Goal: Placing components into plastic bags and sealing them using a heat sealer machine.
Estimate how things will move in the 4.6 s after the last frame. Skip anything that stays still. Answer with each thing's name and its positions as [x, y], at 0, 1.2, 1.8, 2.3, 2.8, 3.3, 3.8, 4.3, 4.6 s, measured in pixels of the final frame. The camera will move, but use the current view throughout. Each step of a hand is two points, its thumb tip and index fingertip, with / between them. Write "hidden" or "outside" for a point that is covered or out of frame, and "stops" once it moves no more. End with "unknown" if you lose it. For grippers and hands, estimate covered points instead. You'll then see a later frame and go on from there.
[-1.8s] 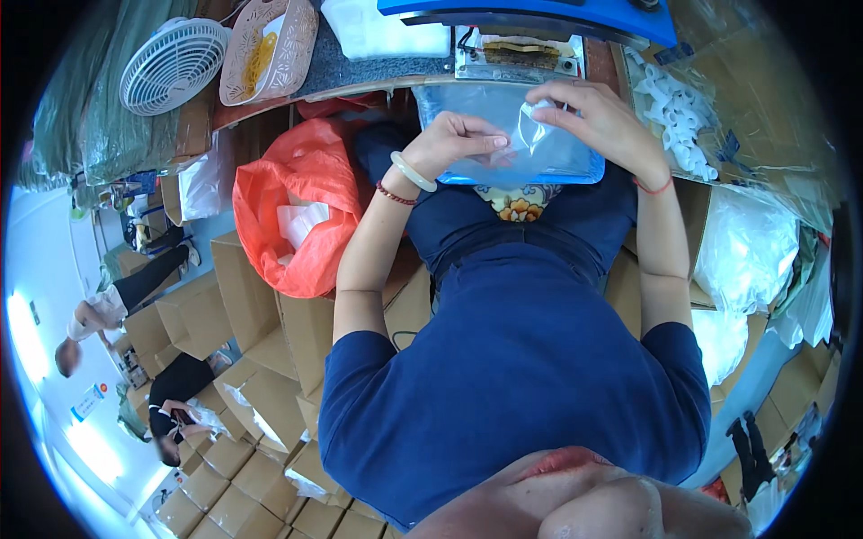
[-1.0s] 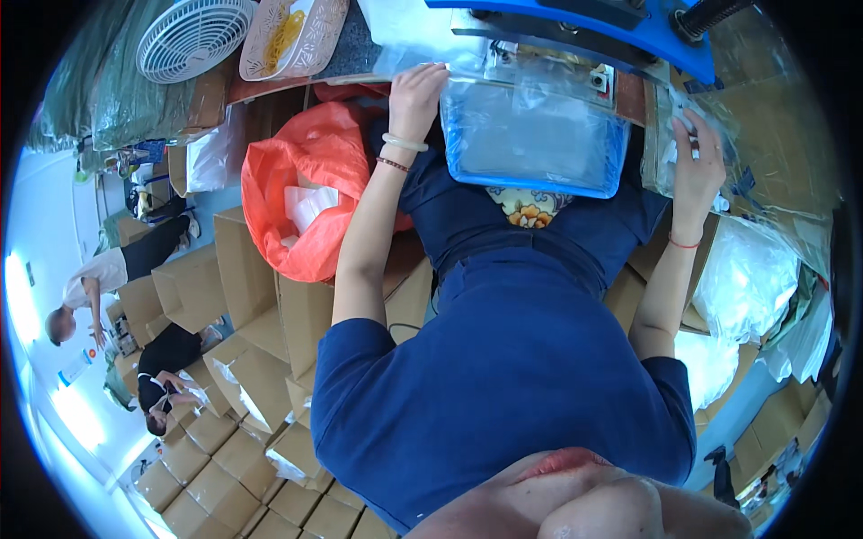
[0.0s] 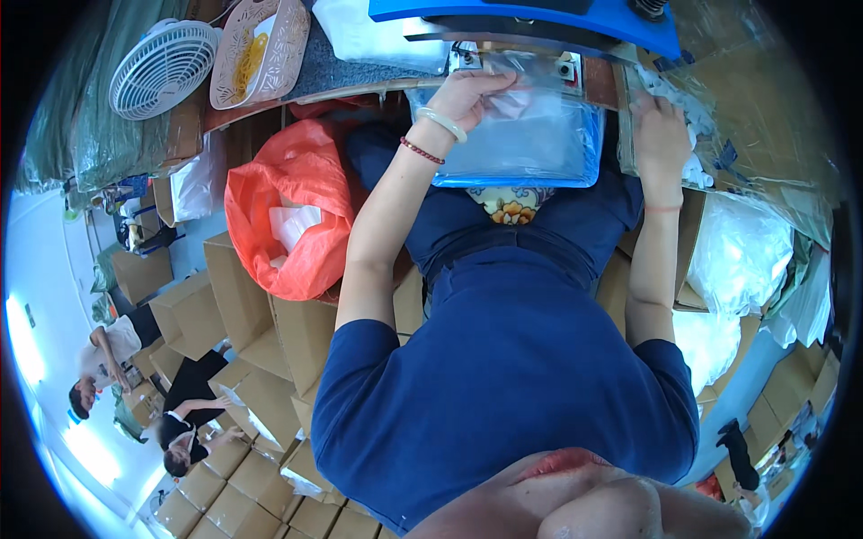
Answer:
clear plastic bag: hidden [511, 145] [521, 86] [508, 83] [508, 83] hidden hidden hidden hidden
white plastic spout: hidden [529, 103] [520, 48] [515, 50] [510, 53] hidden hidden hidden hidden
clear plastic bag: hidden hidden hidden hidden [446, 106] [511, 128] [508, 79] [508, 79] hidden
white plastic spout: hidden hidden hidden [627, 91] [518, 118] [525, 73] [519, 61] [512, 49] hidden
clear plastic bag: hidden hidden hidden hidden hidden hidden hidden [457, 104] [503, 144]
left hand: [504, 77]/[515, 79] [501, 142]/[508, 141] [507, 80]/[517, 84] [417, 69]/[405, 43] [440, 112]/[436, 103] [499, 115]/[510, 115] [425, 64]/[413, 44] [440, 115]/[440, 104] [489, 147]/[493, 141]
right hand: [642, 105]/[638, 92] [543, 103]/[543, 84] [643, 126]/[643, 112] [621, 101]/[636, 87] [525, 129]/[529, 103] [572, 88]/[573, 75] [635, 86]/[640, 75] [533, 135]/[532, 111] [533, 132]/[528, 107]

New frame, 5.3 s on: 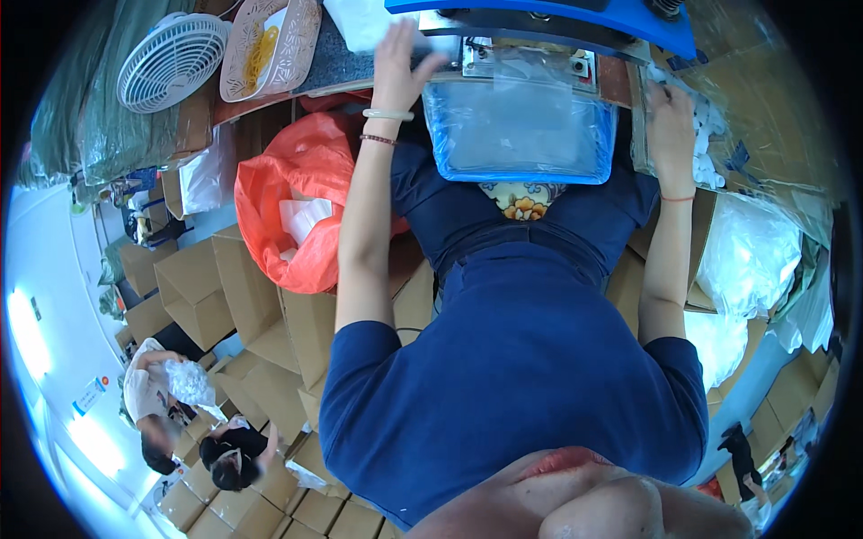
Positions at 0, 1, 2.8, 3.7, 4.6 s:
clear plastic bag: hidden hidden [537, 153] [540, 87] hidden
clear plastic bag: hidden hidden hidden [419, 59] [529, 153]
left hand: [445, 62]/[433, 36] [516, 104]/[528, 104] [531, 142]/[537, 145] [452, 78]/[441, 48] [523, 144]/[526, 147]
right hand: [658, 106]/[656, 85] [609, 88]/[611, 74] [562, 113]/[556, 98] [657, 100]/[661, 85] [570, 114]/[559, 95]

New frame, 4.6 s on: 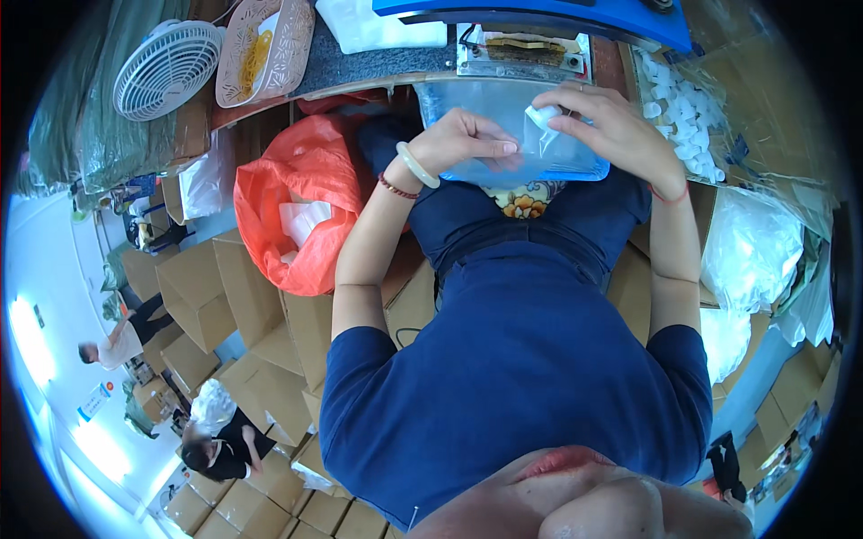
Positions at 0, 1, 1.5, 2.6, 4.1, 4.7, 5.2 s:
clear plastic bag: [520, 151] [530, 84] hidden hidden hidden hidden hidden
clear plastic bag: hidden hidden [426, 80] [538, 85] hidden hidden hidden
clear plastic bag: hidden hidden hidden hidden hidden [464, 106] [527, 84]
white plastic spout: hidden hidden hidden hidden hidden [525, 93] [526, 41]
left hand: [514, 142]/[517, 146] [409, 36]/[387, 8] [434, 96]/[433, 84] [462, 51]/[458, 44] [449, 59]/[441, 48] [467, 116]/[467, 104] [513, 80]/[525, 78]
right hand: [560, 110]/[548, 91] [656, 92]/[658, 74] [545, 124]/[546, 103] [654, 108]/[667, 94] [651, 89]/[652, 73] [529, 111]/[531, 83] [652, 106]/[652, 88]

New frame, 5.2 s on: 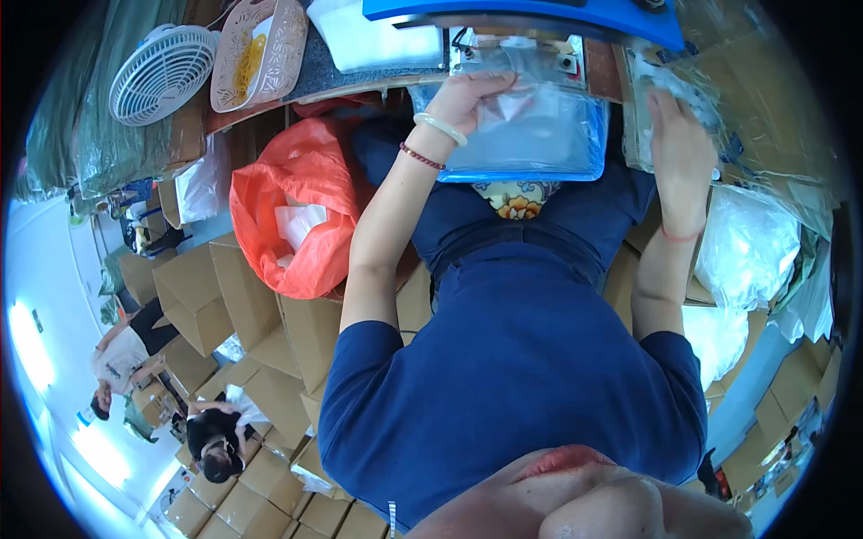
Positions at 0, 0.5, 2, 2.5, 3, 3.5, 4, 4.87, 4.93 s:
clear plastic bag: hidden [399, 72] [512, 82] [512, 82] hidden hidden hidden hidden hidden
white plastic spout: hidden [664, 110] hidden [514, 48] hidden hidden hidden hidden hidden
clear plastic bag: hidden hidden [395, 60] [463, 110] [523, 94] [513, 79] [513, 79] hidden hidden
white plastic spout: hidden hidden [654, 75] [524, 103] [523, 46] [520, 46] [517, 47] hidden hidden
clear plastic bag: hidden hidden hidden hidden hidden [398, 58] [405, 81] [525, 142] [523, 129]
white plastic spout: hidden hidden hidden hidden hidden hidden hidden [547, 101] [541, 76]
left hand: [507, 82]/[519, 80] [413, 89]/[406, 70] [418, 73]/[406, 49] [464, 125]/[461, 114] [511, 91]/[518, 90] [416, 75]/[398, 50] [412, 86]/[410, 75] [509, 144]/[517, 145] [503, 122]/[512, 123]
right hand: [646, 106]/[645, 89] [653, 104]/[655, 88] [650, 80]/[657, 66] [532, 121]/[531, 90] [614, 81]/[619, 64] [644, 89]/[636, 65] [651, 97]/[654, 79] [549, 108]/[541, 87] [568, 86]/[563, 66]

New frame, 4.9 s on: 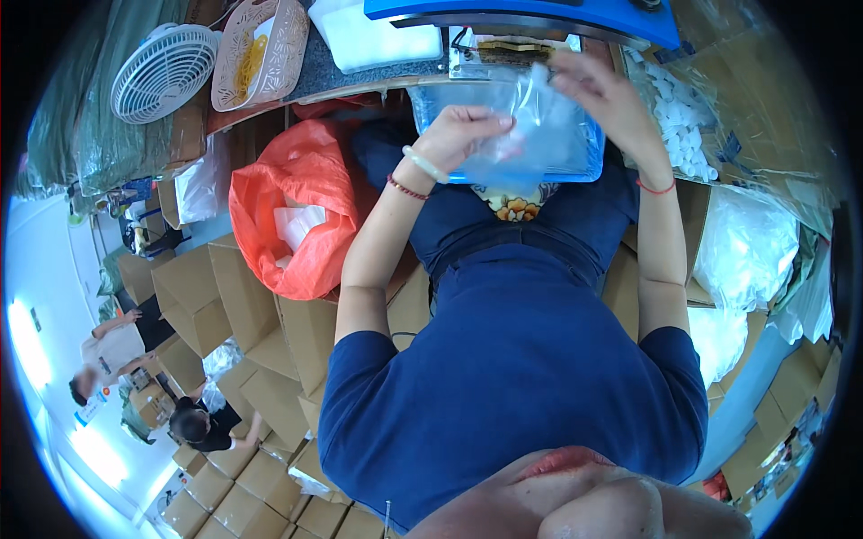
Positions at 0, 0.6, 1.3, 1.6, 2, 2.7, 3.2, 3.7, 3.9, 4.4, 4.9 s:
clear plastic bag: [520, 128] [503, 83] [503, 83] hidden hidden hidden hidden hidden hidden hidden hidden
white plastic spout: [538, 75] [525, 75] [506, 75] hidden hidden hidden hidden hidden hidden hidden hidden
clear plastic bag: hidden [389, 55] [477, 116] [516, 127] [513, 83] [513, 83] hidden hidden hidden hidden hidden
white plastic spout: hidden hidden [519, 100] [532, 73] [525, 62] [512, 46] hidden hidden hidden hidden hidden
clear plastic bag: hidden hidden hidden hidden hidden [400, 84] [487, 112] [525, 125] [518, 133] [519, 91] [513, 83]
white plastic spout: hidden hidden hidden hidden hidden [627, 91] [545, 80] [547, 83] [535, 107] [512, 44] hidden
left hand: [501, 122]/[510, 124] [413, 65]/[396, 42] [479, 126]/[479, 117] [502, 121]/[512, 121] [455, 69]/[450, 59] [421, 91]/[418, 80] [483, 118]/[482, 107] [504, 131]/[503, 126] [507, 130]/[504, 130] [502, 73]/[513, 72] [413, 86]/[409, 72]
right hand: [566, 85]/[560, 65] [641, 86]/[645, 72] [534, 113]/[529, 87] [566, 85]/[560, 67] [646, 85]/[640, 67] [627, 103]/[632, 89] [551, 96]/[547, 71] [552, 93]/[550, 73] [549, 103]/[544, 84] [631, 86]/[630, 74] [651, 90]/[657, 78]

